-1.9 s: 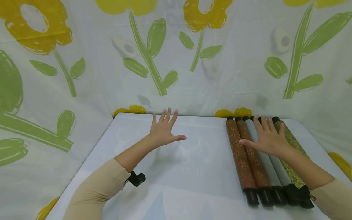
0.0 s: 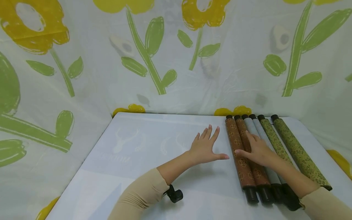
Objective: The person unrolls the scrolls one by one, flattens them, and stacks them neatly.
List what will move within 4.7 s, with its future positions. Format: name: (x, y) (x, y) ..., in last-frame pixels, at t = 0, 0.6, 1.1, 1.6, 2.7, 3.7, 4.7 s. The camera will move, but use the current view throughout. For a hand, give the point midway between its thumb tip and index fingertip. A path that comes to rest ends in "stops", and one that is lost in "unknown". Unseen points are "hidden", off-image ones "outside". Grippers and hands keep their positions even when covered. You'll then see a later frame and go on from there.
reddish-brown patterned scroll: (246, 152) (246, 152) (246, 152) (246, 152) (240, 152) (231, 152) (218, 147)
left hand: (223, 142) (239, 149) (243, 151) (245, 154) (240, 153) (233, 153) (218, 148)
right hand: (241, 142) (241, 142) (239, 145) (241, 148) (237, 147) (229, 146) (216, 141)

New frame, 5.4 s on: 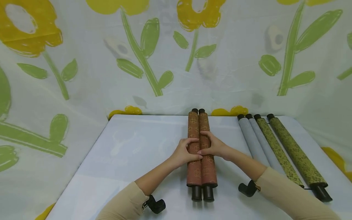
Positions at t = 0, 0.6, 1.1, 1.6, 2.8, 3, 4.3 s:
reddish-brown patterned scroll: (200, 147) (191, 152) (184, 153) stops
left hand: (200, 148) (191, 153) (185, 153) (181, 153) (180, 153) (181, 153) (174, 151)
right hand: (199, 142) (190, 147) (183, 147) (180, 147) (185, 146) (184, 147) (188, 146)

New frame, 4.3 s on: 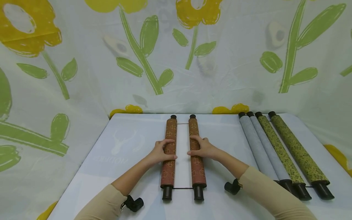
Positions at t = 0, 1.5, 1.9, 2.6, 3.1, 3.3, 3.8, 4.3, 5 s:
left hand: (174, 149) (168, 148) (169, 147) (170, 149) (168, 149) (168, 149) (166, 147) (165, 148) (160, 148)
right hand: (188, 145) (195, 145) (193, 146) (191, 146) (193, 146) (195, 145) (196, 144) (195, 145) (201, 145)

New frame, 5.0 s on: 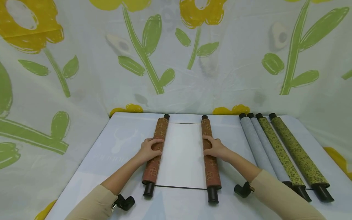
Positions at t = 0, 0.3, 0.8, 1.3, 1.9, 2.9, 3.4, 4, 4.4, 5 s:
left hand: (161, 147) (164, 149) (161, 149) (156, 148) (153, 147) (153, 148) (150, 147) (149, 149) (148, 149) (145, 148)
right hand: (202, 145) (200, 146) (202, 146) (206, 145) (208, 146) (208, 145) (214, 145) (211, 147) (213, 147) (219, 147)

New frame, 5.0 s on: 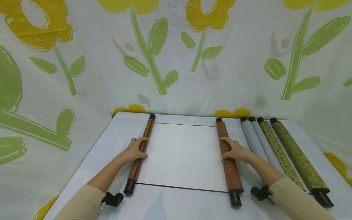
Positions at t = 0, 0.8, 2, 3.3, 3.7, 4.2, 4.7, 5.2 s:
reddish-brown patterned scroll: (184, 152) (184, 153) (181, 151) (176, 150) (176, 150) (176, 150) stops
left hand: (147, 148) (146, 147) (139, 144) (131, 145) stops
right hand: (220, 148) (219, 149) (220, 147) (214, 146) (213, 146) (213, 148) (218, 148) (220, 146)

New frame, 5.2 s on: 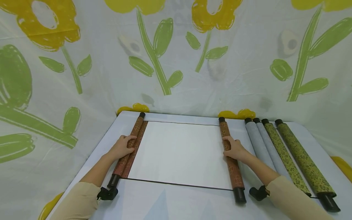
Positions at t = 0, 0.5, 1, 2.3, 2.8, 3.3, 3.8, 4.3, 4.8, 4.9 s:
reddish-brown patterned scroll: (182, 150) (181, 150) (183, 150) (181, 149) (180, 150) (177, 150) stops
left hand: (133, 144) (133, 144) (132, 145) (126, 142) (124, 141) (121, 141) (118, 141) (121, 141) (124, 133) (126, 132)
right hand: (224, 147) (223, 146) (227, 146) (228, 146) (226, 148) (228, 147) (227, 147) (228, 146) (232, 139) (234, 137)

